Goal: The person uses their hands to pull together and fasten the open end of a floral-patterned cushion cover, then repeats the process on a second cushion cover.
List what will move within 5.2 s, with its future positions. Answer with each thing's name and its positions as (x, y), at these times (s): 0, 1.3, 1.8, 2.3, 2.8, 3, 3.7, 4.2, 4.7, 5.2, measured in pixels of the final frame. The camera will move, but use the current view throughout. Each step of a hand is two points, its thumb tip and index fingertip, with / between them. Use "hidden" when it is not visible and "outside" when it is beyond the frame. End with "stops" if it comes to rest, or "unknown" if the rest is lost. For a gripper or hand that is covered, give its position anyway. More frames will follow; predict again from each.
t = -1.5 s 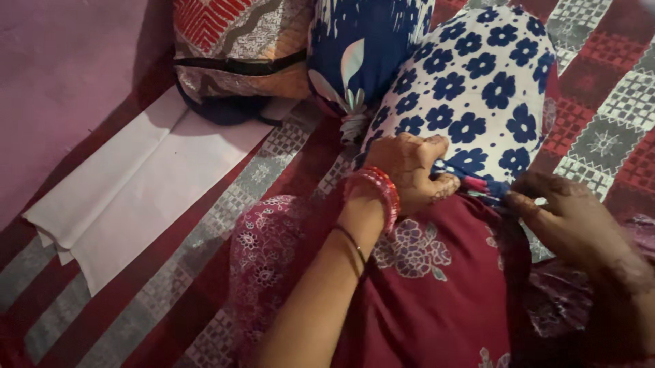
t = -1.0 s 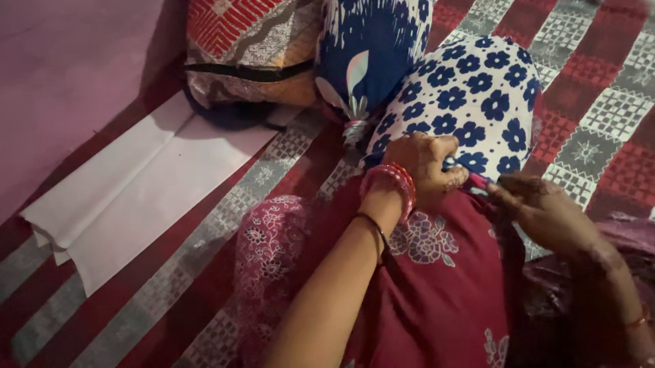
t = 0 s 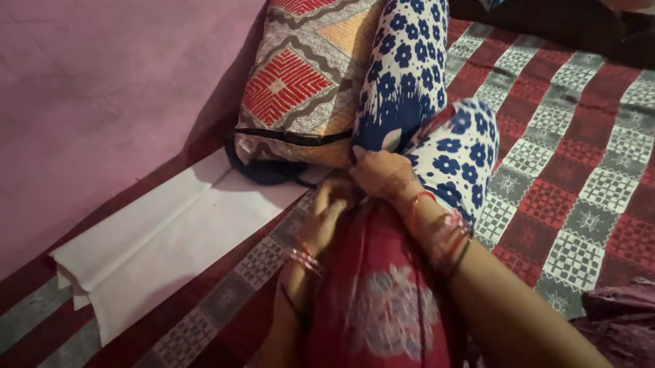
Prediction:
white cushion cover with blue flowers: (453, 164) (459, 153) (465, 149) (464, 148) (468, 138) (468, 143) (466, 144) (464, 148) (460, 148) (461, 142)
maroon bolster cushion with flower print: (387, 281) (388, 273) (395, 278) (399, 281) (406, 275) (404, 276) (410, 269) (405, 267) (405, 274) (395, 276)
left hand: (343, 204)/(347, 188) (416, 190)/(406, 177) (435, 192)/(417, 188) (436, 200)/(421, 179) (427, 200)/(432, 195) (435, 202)/(432, 199) (448, 210)/(425, 199) (440, 193)/(424, 183) (435, 189)/(419, 190) (426, 186)/(413, 187)
right hand: (353, 164)/(369, 160) (399, 160)/(400, 153) (395, 156)/(403, 149) (399, 149)/(403, 146) (407, 142)/(405, 137) (409, 149)/(405, 146) (405, 155)/(406, 147) (411, 165)/(406, 151) (406, 176)/(402, 152) (405, 162)/(399, 148)

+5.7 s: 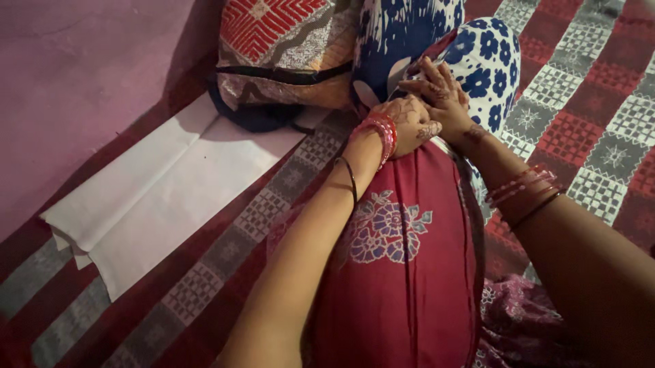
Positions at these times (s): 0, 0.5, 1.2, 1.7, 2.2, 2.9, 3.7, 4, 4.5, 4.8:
white cushion cover with blue flowers: (479, 80) (481, 80) (479, 76) (475, 76) (465, 79) (472, 82) (459, 79) (466, 73) (469, 80) (469, 85)
maroon bolster cushion with flower print: (409, 230) (400, 234) (405, 234) (399, 234) (396, 228) (403, 231) (394, 227) (397, 222) stops
left hand: (438, 125)/(423, 129) (432, 133)/(420, 132) (436, 142)/(422, 138) (434, 142)/(420, 135) (427, 121)/(423, 126) (411, 140)/(418, 119) (402, 138)/(405, 119) (401, 137)/(401, 112) (408, 134)/(396, 130) (402, 132)/(392, 139)
right hand: (411, 105)/(403, 88) (408, 107)/(404, 88) (405, 122)/(405, 92) (395, 117)/(397, 89) (422, 130)/(414, 111) (419, 146)/(432, 127) (418, 129)/(431, 132) (417, 129)/(429, 127) (418, 134)/(426, 146) (420, 137)/(432, 153)

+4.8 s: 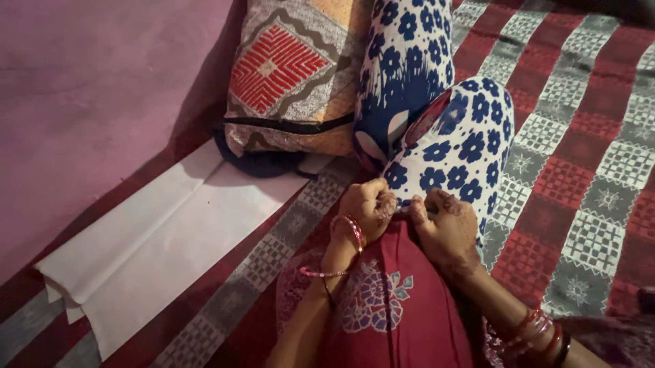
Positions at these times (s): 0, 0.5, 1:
maroon bolster cushion with flower print: (399, 286) (396, 279) (393, 272)
left hand: (395, 194)/(386, 200) (392, 190)/(383, 190) (383, 182)/(378, 184)
right hand: (413, 199)/(426, 213) (418, 192)/(425, 192) (417, 190)/(429, 176)

